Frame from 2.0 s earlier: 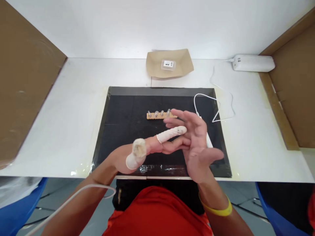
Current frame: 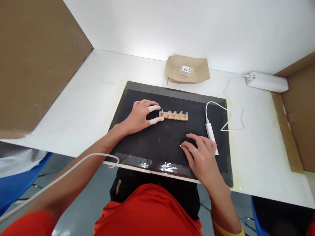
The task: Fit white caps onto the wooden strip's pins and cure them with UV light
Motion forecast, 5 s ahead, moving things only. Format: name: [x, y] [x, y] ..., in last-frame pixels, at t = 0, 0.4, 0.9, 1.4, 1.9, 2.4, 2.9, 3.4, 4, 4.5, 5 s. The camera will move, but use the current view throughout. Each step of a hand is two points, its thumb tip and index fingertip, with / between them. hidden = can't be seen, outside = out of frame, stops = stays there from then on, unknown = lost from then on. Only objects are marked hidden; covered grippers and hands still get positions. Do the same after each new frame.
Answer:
small clear peg with a whitish cap: [162, 112] [164, 114] [164, 114] [156, 119] [155, 114] [158, 101] [159, 99] [159, 101] [158, 101] [157, 98] [156, 105]
thin short white stick: [182, 146] [181, 146] hidden hidden hidden [192, 138] [176, 135] [173, 136] [177, 138] [183, 141] [195, 134]
left hand: [160, 118]/[160, 110] [163, 116]/[163, 114] [161, 113]/[162, 116] [156, 118]/[155, 120] [154, 113]/[155, 115] [160, 102]/[161, 102] [160, 100]/[161, 100] [160, 101]/[162, 102] [159, 101]/[160, 101] [158, 99]/[158, 99] [157, 105]/[158, 105]
right hand: [185, 145]/[183, 144] [186, 147]/[180, 144] [184, 146]/[178, 146] [186, 147]/[181, 147] [192, 147]/[185, 154] [191, 139]/[192, 137] [177, 136]/[183, 135] [179, 137]/[173, 138] [178, 136]/[177, 136] [185, 141]/[182, 138] [192, 136]/[190, 136]

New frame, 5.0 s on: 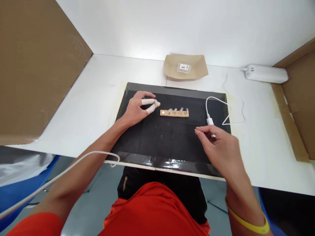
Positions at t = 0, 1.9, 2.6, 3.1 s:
small clear peg with a whitish cap: [157, 104] [176, 135] [177, 138] [176, 139]
thin short white stick: [196, 130] [187, 137] [200, 132] [196, 134]
left hand: [158, 104]/[158, 104] [175, 135]/[177, 137] [176, 137]/[176, 138] [175, 139]/[177, 140]
right hand: [194, 131]/[192, 132] [189, 141]/[183, 137] [192, 142]/[187, 136] [191, 143]/[186, 139]

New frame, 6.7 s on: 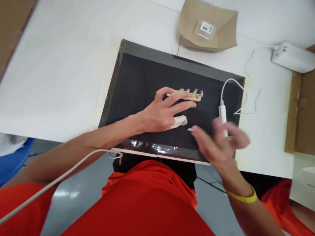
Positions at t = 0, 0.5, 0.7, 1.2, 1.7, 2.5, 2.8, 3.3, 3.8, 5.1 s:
thin short white stick: [190, 130] [187, 130] [183, 133] [187, 132] [187, 128] [181, 134] [187, 128] [184, 125] [180, 127] [180, 130]
left hand: [185, 121]/[195, 109] [185, 119]/[190, 110] [185, 118]/[193, 108] [184, 117]/[181, 119] [181, 119]/[184, 122] [182, 118]/[183, 122] [183, 114]/[180, 115] [183, 111]/[187, 102] [181, 111]/[186, 108] [182, 115]/[180, 117]
right hand: [194, 129]/[192, 126] [198, 128]/[195, 122] [195, 128]/[195, 122] [195, 131]/[192, 125] [193, 128]/[191, 121] [188, 130]/[185, 124] [192, 126]/[189, 121] [191, 122]/[189, 121] [189, 124]/[185, 121] [194, 124]/[191, 119]

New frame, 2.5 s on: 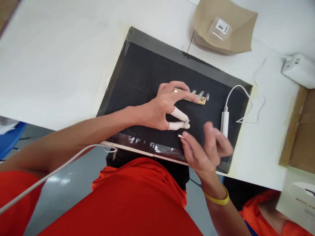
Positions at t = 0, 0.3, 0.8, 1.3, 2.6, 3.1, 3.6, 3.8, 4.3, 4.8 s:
small clear peg with a whitish cap: [187, 124] [186, 120] [185, 118] [185, 118] [185, 120] [185, 115] [185, 115] [186, 114] [186, 110] [186, 111]
thin short white stick: [181, 136] [188, 130] [186, 127] [181, 129] [181, 132] [189, 123] [188, 126] [188, 126] [213, 111] [216, 113]
left hand: [184, 120]/[185, 123] [186, 116]/[182, 117] [187, 112]/[192, 104] [184, 113]/[190, 110] [184, 116]/[182, 118] [186, 110]/[193, 103] [185, 113]/[183, 111] [185, 112]/[180, 113] [185, 110]/[184, 111] [185, 109]/[186, 112]
right hand: [188, 132]/[187, 126] [193, 129]/[192, 124] [193, 125]/[192, 123] [191, 126]/[188, 124] [196, 128]/[194, 122] [205, 117]/[209, 111] [206, 118]/[206, 111] [203, 124]/[201, 122] [205, 120]/[203, 114] [203, 122]/[202, 116]

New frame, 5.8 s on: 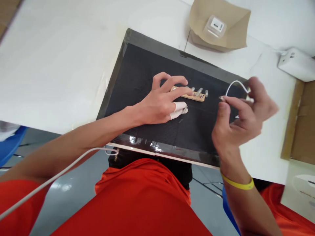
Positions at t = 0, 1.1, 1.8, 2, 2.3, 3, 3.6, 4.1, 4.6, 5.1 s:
small clear peg with a whitish cap: [185, 110] [185, 107] [183, 108] [182, 110] [184, 113] [185, 109] [184, 110] [184, 110] [175, 89] [174, 88]
thin short white stick: [221, 98] [185, 120] [211, 107] [195, 113] [218, 107] [189, 121] [208, 108] [200, 111] [183, 118] [133, 151]
left hand: [183, 107]/[180, 109] [185, 105]/[185, 107] [183, 107]/[180, 109] [182, 108]/[178, 110] [183, 112]/[179, 115] [184, 107]/[182, 109] [182, 108]/[181, 110] [183, 108]/[180, 111] [171, 88]/[173, 90] [171, 87]/[172, 90]
right hand: [208, 110]/[207, 103] [195, 119]/[193, 113] [201, 118]/[199, 111] [199, 118]/[198, 110] [203, 118]/[201, 110] [195, 122]/[193, 116] [204, 117]/[201, 110] [196, 118]/[194, 114] [188, 118]/[183, 115] [135, 151]/[133, 151]

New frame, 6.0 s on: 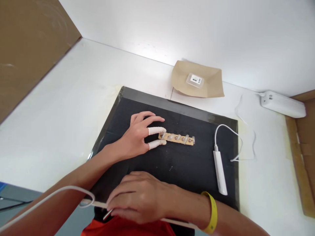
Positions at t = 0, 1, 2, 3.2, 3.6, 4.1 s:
thin short white stick: [107, 214] [109, 214] [109, 214] [111, 208] stops
left hand: [162, 138]/[164, 133] [161, 136]/[167, 128] [156, 134]/[165, 137] [150, 141]/[151, 127] [145, 132]/[146, 122] [146, 128]/[146, 123]
right hand: [107, 216]/[109, 209] [107, 217]/[111, 208] [107, 214]/[112, 207] [109, 214]/[113, 204] [110, 212]/[113, 205] [109, 213]/[115, 203]

